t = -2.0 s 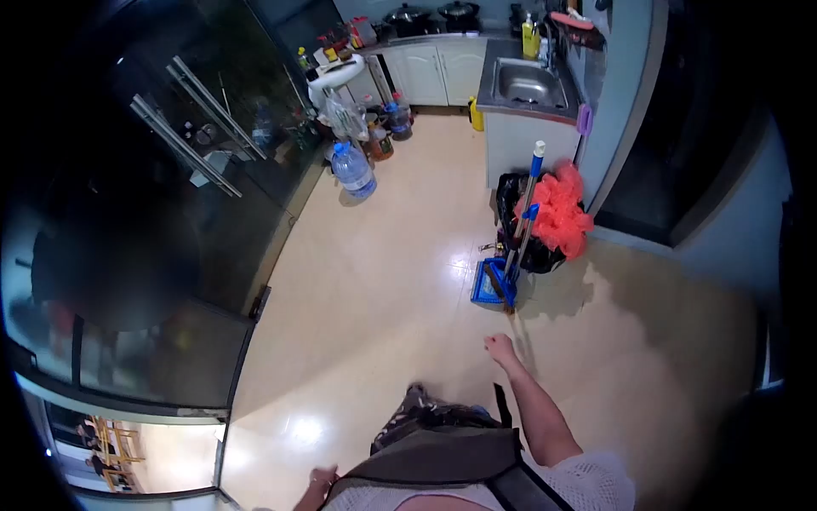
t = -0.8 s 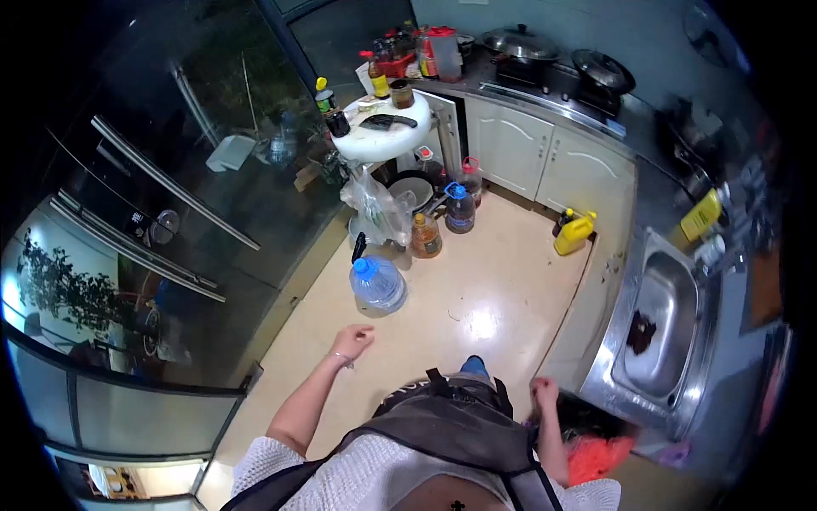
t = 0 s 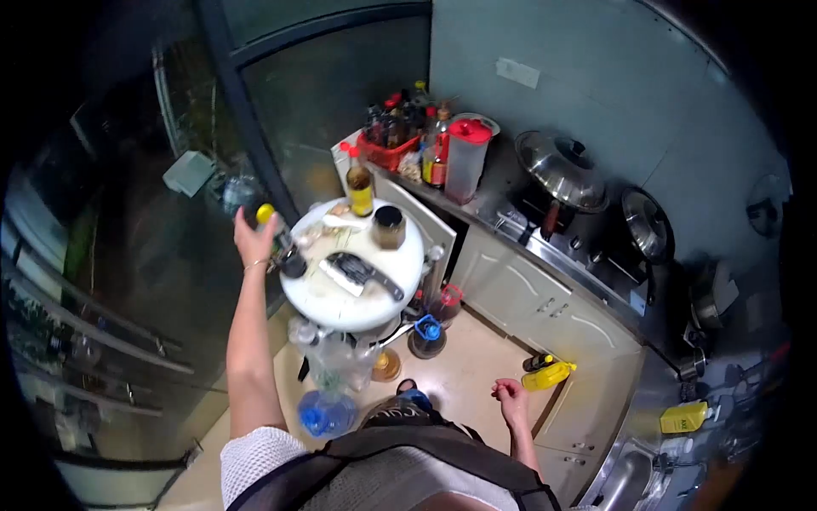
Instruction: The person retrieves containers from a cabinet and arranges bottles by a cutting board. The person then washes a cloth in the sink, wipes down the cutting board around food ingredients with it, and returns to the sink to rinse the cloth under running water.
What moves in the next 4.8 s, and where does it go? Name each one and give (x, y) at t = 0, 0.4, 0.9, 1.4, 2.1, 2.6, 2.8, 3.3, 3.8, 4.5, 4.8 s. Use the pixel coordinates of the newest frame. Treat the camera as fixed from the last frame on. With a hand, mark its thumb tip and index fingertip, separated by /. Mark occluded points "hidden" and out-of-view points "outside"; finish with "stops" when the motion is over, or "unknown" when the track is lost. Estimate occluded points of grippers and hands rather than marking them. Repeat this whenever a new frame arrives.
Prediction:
clear plastic container with red lid: (465, 160) (465, 160) (465, 149) (464, 151) (468, 152) (468, 158) (477, 184) (494, 330) (491, 354) (551, 317) (530, 304)
white cabinet door (left-hinged): (500, 287) (500, 287) (500, 287) (500, 287) (500, 287) (500, 287) (500, 287) (500, 287) (500, 287) (479, 286) (478, 320)
left hand: (270, 215)/(241, 209) (256, 202)/(260, 201) (269, 198)/(248, 194) (478, 153)/(451, 120) (483, 148)/(462, 115) (480, 160)/(482, 119) (498, 191)/(509, 141) (509, 340)/(529, 299) (503, 355)/(514, 325) (569, 317)/(583, 273) (546, 310)/(555, 281)
right hand: (502, 386)/(498, 383) (486, 245)/(483, 244) (460, 139)/(494, 109) (474, 117)/(480, 119) (477, 119)/(477, 122) (480, 128)/(484, 137) (500, 153)/(505, 163) (559, 312)/(560, 312) (542, 308)/(553, 305) (488, 353)/(497, 347) (492, 351)/(504, 344)

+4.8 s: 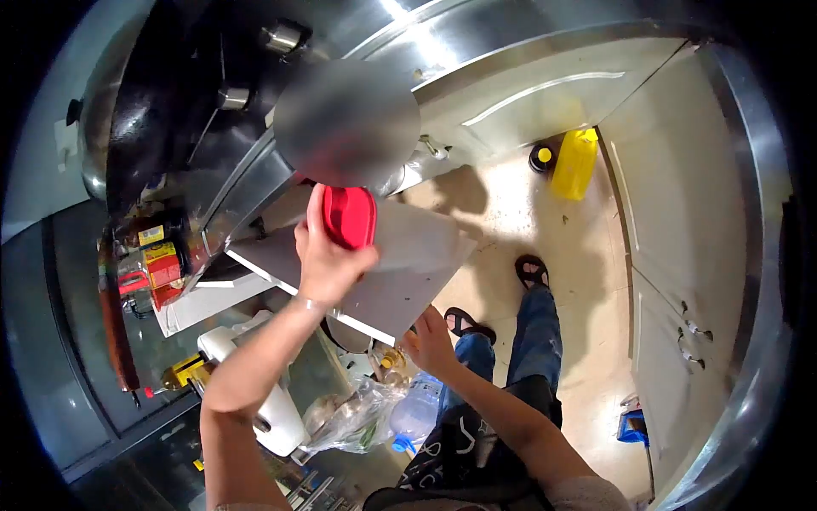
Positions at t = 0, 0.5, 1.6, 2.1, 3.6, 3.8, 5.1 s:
clear plastic container with red lid: (370, 224) (334, 178) (404, 168) (519, 99) hidden hidden hidden
white cabinet door (left-hinged): (377, 281) (376, 280) (367, 257) (367, 257) (342, 186) (348, 184) (347, 264)
white cabinet door (right-hinged): (536, 105) (536, 105) (544, 174) (574, 164) (457, 161) stops
small dark sauce bottle with yellow cap: (541, 157) (541, 157) (541, 157) hidden (543, 210) (544, 205) hidden
left hand: (369, 252)/(315, 188) (319, 184)/(278, 185) (411, 200)/(395, 140) (522, 119)/(518, 65) (405, 188)/(394, 177) (415, 182)/(398, 173) (426, 321)/(409, 311)
right hand: (408, 338)/(412, 313) (410, 334)/(412, 309) (480, 258)/(497, 232) (491, 269)/(503, 243) (530, 240)/(533, 239) (539, 242)/(546, 242) (288, 141)/(295, 124)

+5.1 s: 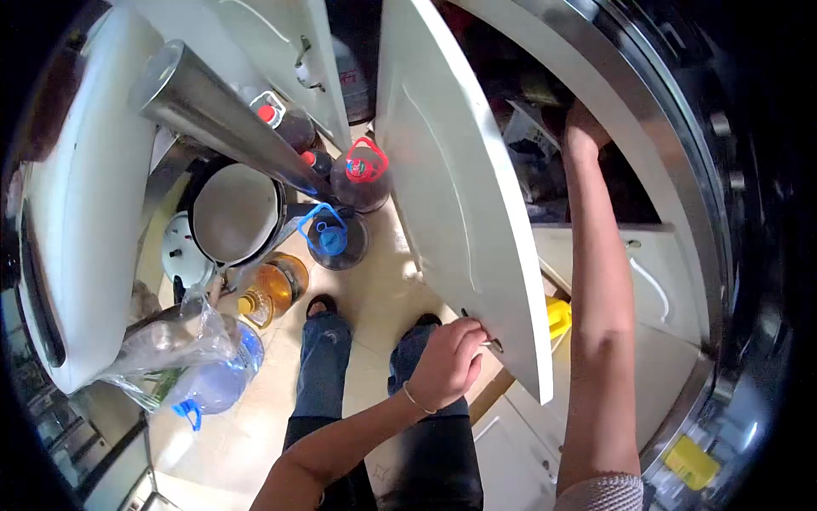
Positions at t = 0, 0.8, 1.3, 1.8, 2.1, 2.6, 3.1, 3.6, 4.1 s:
white cabinet door (left-hinged): (453, 204) (447, 148) (463, 134) (475, 123) (475, 123) (475, 123) (475, 123) (475, 123) hidden
left hand: (480, 356)/(485, 335) (537, 327)/(510, 266) unknown
right hand: (580, 80)/(584, 81) (581, 171)/(573, 184) unknown

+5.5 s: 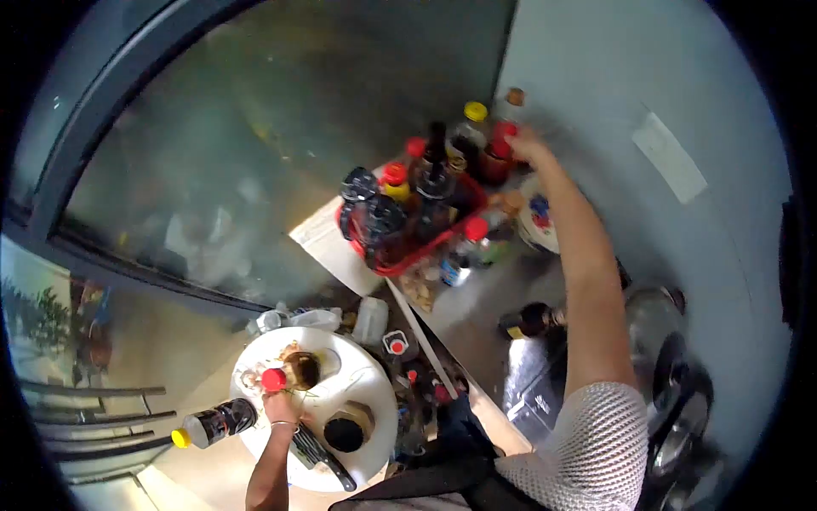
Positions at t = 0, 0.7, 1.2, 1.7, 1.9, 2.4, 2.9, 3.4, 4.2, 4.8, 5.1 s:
large bottle with red handle and red-yellow label: (502, 141) (503, 122) stops
dark glass bottle with yellow label: (529, 322) (530, 324) (572, 179) (494, 165) (485, 159) (492, 159) stops
clear bottle with green label and brown cap: (500, 220) (500, 220) (500, 220) (500, 220) (500, 220) (501, 239) (562, 158) (536, 148) (518, 151) (529, 152) (529, 152)
right hand: (505, 133)/(508, 132) (549, 317)/(561, 306) (606, 138)/(613, 133) (492, 134)/(502, 129) (481, 131)/(497, 128) (503, 211)/(512, 196) (582, 122)/(586, 112) (552, 124)/(552, 116) (528, 125)/(525, 121) (314, 381)/(289, 329) (273, 381)/(282, 369)

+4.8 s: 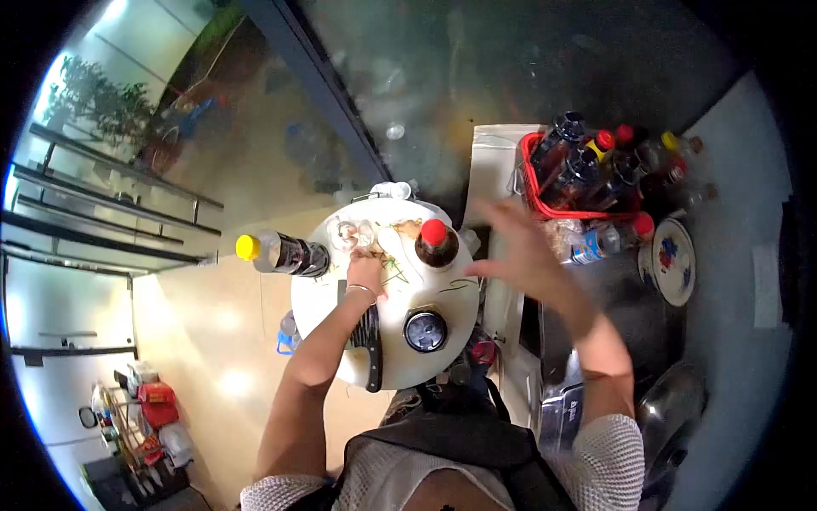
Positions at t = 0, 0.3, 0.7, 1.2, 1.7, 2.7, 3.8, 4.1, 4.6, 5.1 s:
amber bottle with red cap and yellow label: (437, 244) (438, 247) (635, 307) (645, 249) (629, 255) (629, 255) hidden hidden hidden hidden
white soup spoon: hidden (394, 246) (394, 246) (394, 246) (395, 244) (434, 384) outside outside outside outside
left hand: (380, 292)/(371, 271) (385, 294)/(375, 263) (382, 296)/(371, 267) (381, 295)/(372, 273) (357, 320)/(346, 304) (292, 293)/(242, 267) outside outside outside outside
right hand: (480, 258)/(490, 196) (434, 235)/(450, 229) (664, 272)/(670, 273) (641, 245)/(658, 252) (398, 264)/(403, 248) (430, 405)/(432, 401) outside outside outside outside

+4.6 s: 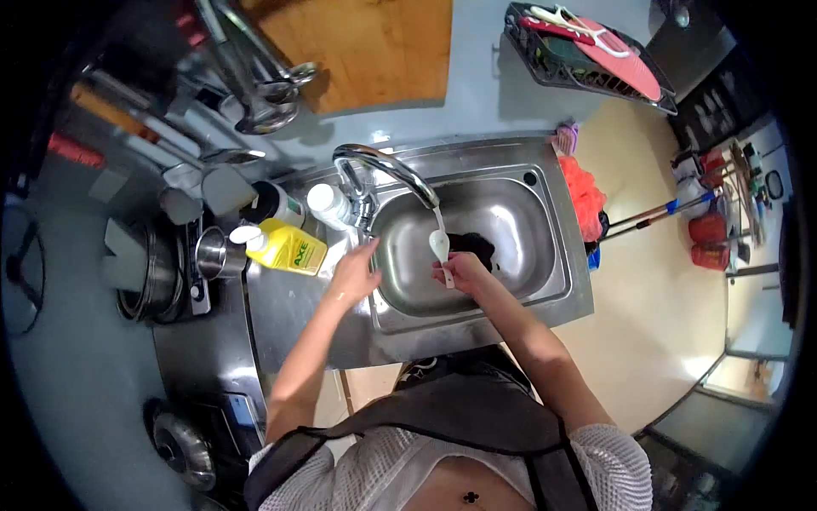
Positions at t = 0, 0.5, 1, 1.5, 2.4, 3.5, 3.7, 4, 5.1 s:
white soup spoon: (440, 250) (446, 252) (442, 249) (434, 268) (434, 250) (438, 250) (434, 253) hidden hidden
dark brown dishcloth: (472, 249) (472, 249) (472, 249) (472, 249) (451, 236) (459, 236) (464, 225) (453, 233) (440, 243)
left hand: (377, 279)/(377, 245) (291, 464)/(318, 468) (388, 292)/(411, 286) (430, 263)/(441, 267) (442, 248)/(441, 253) (442, 260)/(443, 268) (436, 253)/(440, 261) (455, 261)/(453, 247) (425, 236)/(434, 240)
right hand: (444, 263)/(438, 258) (445, 255)/(444, 261) (439, 238)/(440, 257) (436, 274)/(430, 268) (433, 238)/(436, 231) (451, 236)/(455, 229) (446, 250)/(444, 235) (434, 237)/(442, 231) (441, 249)/(453, 229)

